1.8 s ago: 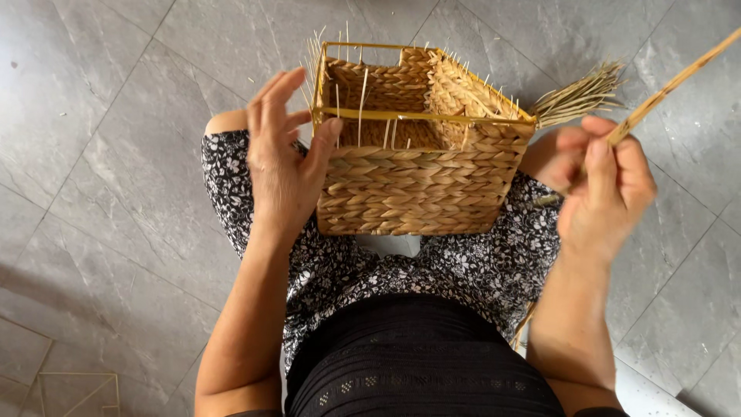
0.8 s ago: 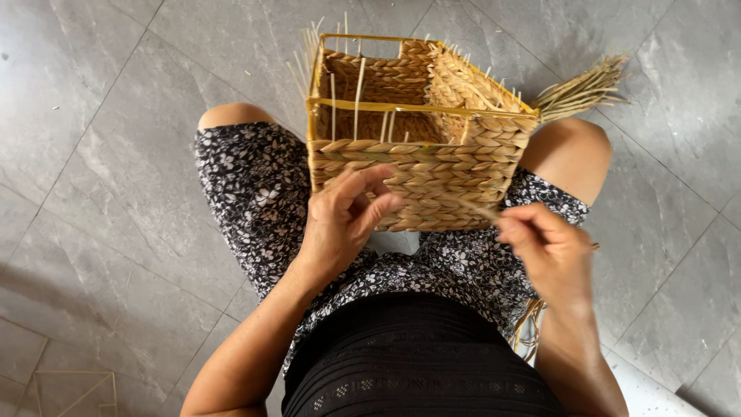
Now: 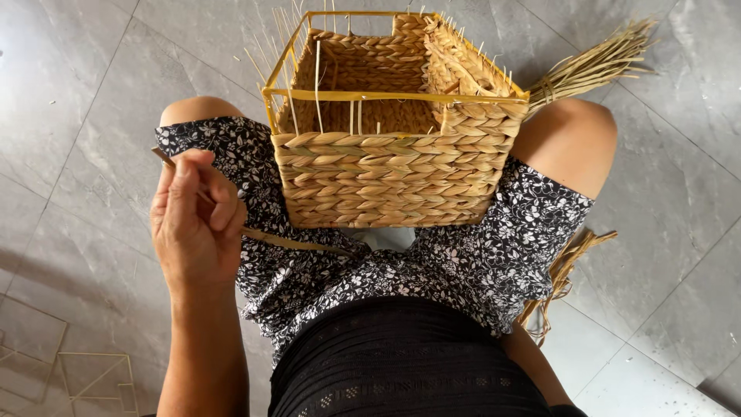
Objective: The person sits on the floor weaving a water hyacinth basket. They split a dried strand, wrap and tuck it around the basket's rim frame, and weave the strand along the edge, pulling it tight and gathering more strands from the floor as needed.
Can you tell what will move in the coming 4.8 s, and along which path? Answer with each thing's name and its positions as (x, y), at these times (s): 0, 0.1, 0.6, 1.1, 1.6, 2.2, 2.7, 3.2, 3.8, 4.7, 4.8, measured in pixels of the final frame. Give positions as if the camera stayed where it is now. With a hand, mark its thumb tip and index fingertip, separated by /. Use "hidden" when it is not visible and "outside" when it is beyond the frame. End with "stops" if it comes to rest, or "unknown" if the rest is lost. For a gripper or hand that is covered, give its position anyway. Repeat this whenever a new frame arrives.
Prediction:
woven water hyacinth basket: (391, 125) (391, 125) (391, 125) (391, 125) (391, 125) (391, 125) (391, 125) (391, 125) (391, 125) (381, 136) (381, 136)
single dried hyacinth strand: (252, 234) (261, 234) (338, 185) (355, 181) (347, 185) (331, 180) (257, 248) (268, 248) (411, 186) (364, 163) (356, 163)
metal scissors: hidden hidden hidden hidden (446, 227) (420, 225) hidden hidden hidden hidden hidden
left hand: (178, 166)/(202, 158) (203, 166)/(224, 161) (340, 192)/(340, 177) (353, 188)/(344, 182) (346, 195)/(336, 189) (338, 193)/(330, 193) (237, 206)/(271, 205) (220, 228)/(230, 210) (277, 158)/(290, 140) (296, 148)/(297, 151) (290, 152)/(290, 156)
right hand: (464, 243)/(461, 239) (465, 239)/(462, 233) (464, 236)/(463, 224) (503, 213)/(507, 192) (470, 260)/(475, 213) (449, 259)/(431, 214) (510, 203)/(514, 195) (637, 184)/(622, 178) (410, 190)/(407, 185) (369, 168)/(373, 169) (359, 169)/(367, 168)

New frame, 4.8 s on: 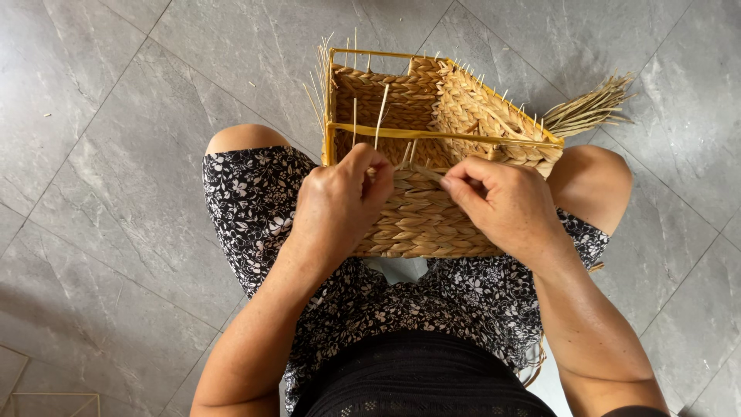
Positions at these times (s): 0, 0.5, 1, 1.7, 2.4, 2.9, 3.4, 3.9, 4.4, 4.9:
single dried hyacinth strand: (442, 177) (452, 186) (484, 260) (467, 261) (574, 83) (524, 90) (485, 224) (460, 188) (464, 110) (456, 89)
left hand: (382, 165)/(378, 169) (406, 187)/(416, 163) (426, 172)/(422, 162) (418, 165)/(421, 153) (420, 176)/(423, 167) (427, 174)/(427, 166) (422, 176)/(426, 164) (423, 178)/(426, 167) (424, 172)/(422, 166) (402, 203)/(421, 174)
right hand: (447, 183)/(451, 183) (459, 185)/(460, 187) (457, 228)/(457, 207) (457, 221)/(452, 217) (536, 111)/(536, 99) (539, 65)/(596, 7) (497, 197)/(495, 186) (451, 156)/(455, 145) (489, 76)/(477, 64) (429, 102)/(426, 102)

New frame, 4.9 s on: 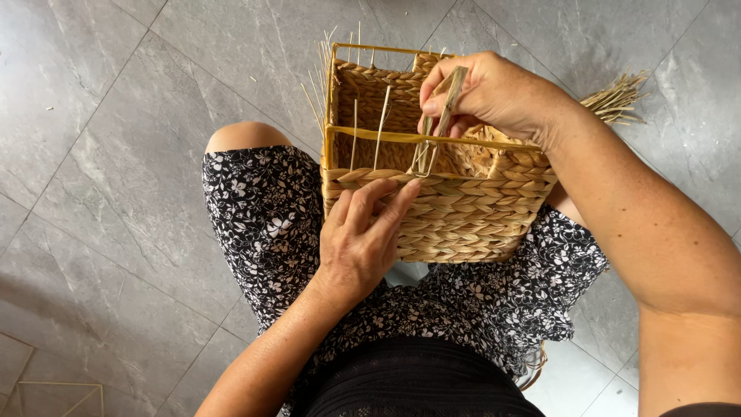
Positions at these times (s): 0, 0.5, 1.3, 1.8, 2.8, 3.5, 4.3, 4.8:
woven water hyacinth basket: (431, 159) (431, 159) (432, 159) (434, 155) (437, 161) (439, 161) (440, 171) (441, 170)
single dried hyacinth strand: (454, 90) (456, 91) (435, 94) (415, 181) (413, 228) (416, 244) (407, 255) (385, 267)
left hand: (395, 210)/(414, 180) (395, 212)/(415, 179) (423, 200)/(399, 185) (380, 258)/(373, 258) (398, 185)/(393, 177) (421, 167)/(407, 173) (408, 182)/(393, 179) (388, 275)/(377, 282)
right hand: (425, 103)/(423, 103) (425, 102)/(424, 103) (415, 133)/(408, 131) (442, 185)/(446, 157) (434, 178)/(439, 167) (437, 175)/(436, 156) (438, 180)/(443, 162) (439, 181)/(443, 177)

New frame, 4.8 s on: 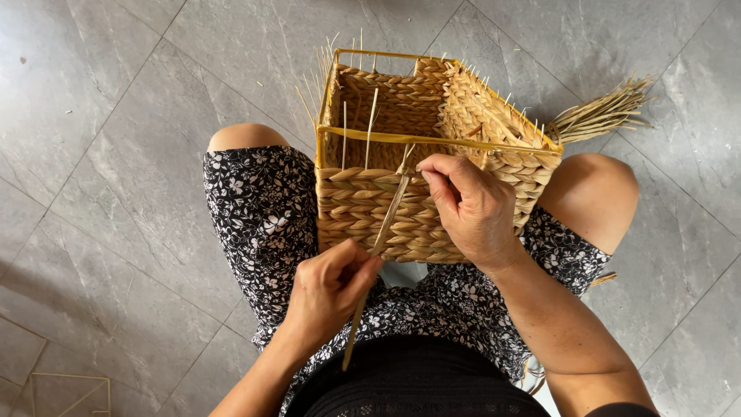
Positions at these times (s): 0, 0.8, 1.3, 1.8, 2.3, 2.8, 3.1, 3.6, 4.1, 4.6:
woven water hyacinth basket: (426, 159) (422, 161) (421, 160) (421, 152) (420, 149) stops
single dried hyacinth strand: (374, 257) (427, 284) (498, 79) (484, 70) (445, 182) (470, 187) (446, 162) (463, 178) (449, 186) (469, 151)
left hand: (377, 265)/(367, 272) (411, 293)/(400, 288) (407, 174)/(402, 170) (406, 165)/(398, 169) (402, 166)/(395, 166) stops
right hand: (425, 171)/(429, 166) (407, 241)/(397, 229) (486, 81)/(538, 26) (502, 40)/(490, 24) (419, 166)/(431, 150) (457, 177)/(476, 159) (434, 151)/(453, 140) (474, 151)/(488, 136) (437, 165)/(454, 147) (437, 141)/(438, 121)

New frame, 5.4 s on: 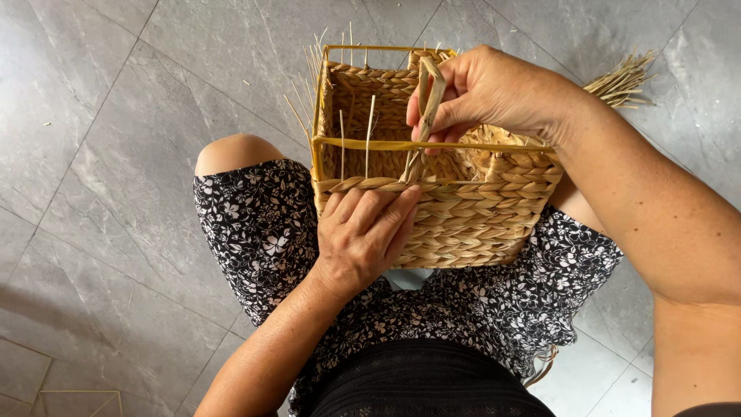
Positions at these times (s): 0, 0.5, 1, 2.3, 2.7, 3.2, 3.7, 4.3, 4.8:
single dried hyacinth strand: (431, 93) (419, 109) (420, 115) (574, 148) (479, 90) (430, 176) (445, 97) (434, 104) (430, 128)
left hand: (412, 204)/(417, 184) (413, 206)/(419, 185) (423, 198)/(418, 189) (418, 189)/(419, 172) (423, 172)/(417, 159) (410, 170)/(407, 161) (409, 168)/(404, 165) (421, 192)/(432, 175) (423, 198)/(431, 184)
right hand: (418, 123)/(413, 120) (406, 140)/(404, 133) (412, 146)/(411, 146) (661, 123)/(643, 141) (522, 19)/(515, 14) (443, 148)/(446, 137) (460, 52)/(450, 30) (434, 114)/(428, 110) (433, 134)/(423, 133)

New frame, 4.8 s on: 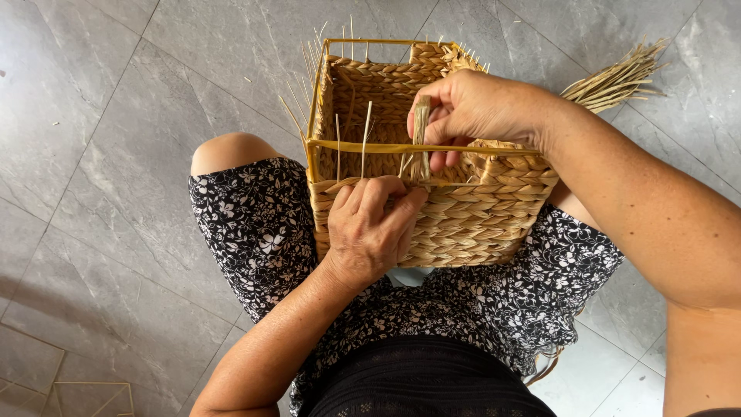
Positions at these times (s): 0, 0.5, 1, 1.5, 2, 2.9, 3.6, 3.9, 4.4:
single dried hyacinth strand: (421, 130) (415, 131) (429, 176) (470, 276) (474, 137) (401, 168) (425, 94) (420, 108) (420, 120)
left hand: (414, 203)/(421, 189) (412, 189)/(408, 171) (409, 193)/(414, 172) (413, 189)/(420, 174) (403, 183)/(417, 171) (421, 180)/(416, 159) (415, 204)/(426, 180) (410, 207)/(426, 178) (407, 204)/(418, 175)
right hand: (425, 136)/(414, 136) (444, 118)/(442, 85) (450, 228)/(452, 223) (519, 377)/(530, 372) (583, 81)/(561, 94) (420, 158)/(413, 156) (415, 64)/(403, 56) (420, 76)/(411, 71) (418, 96)/(411, 103)

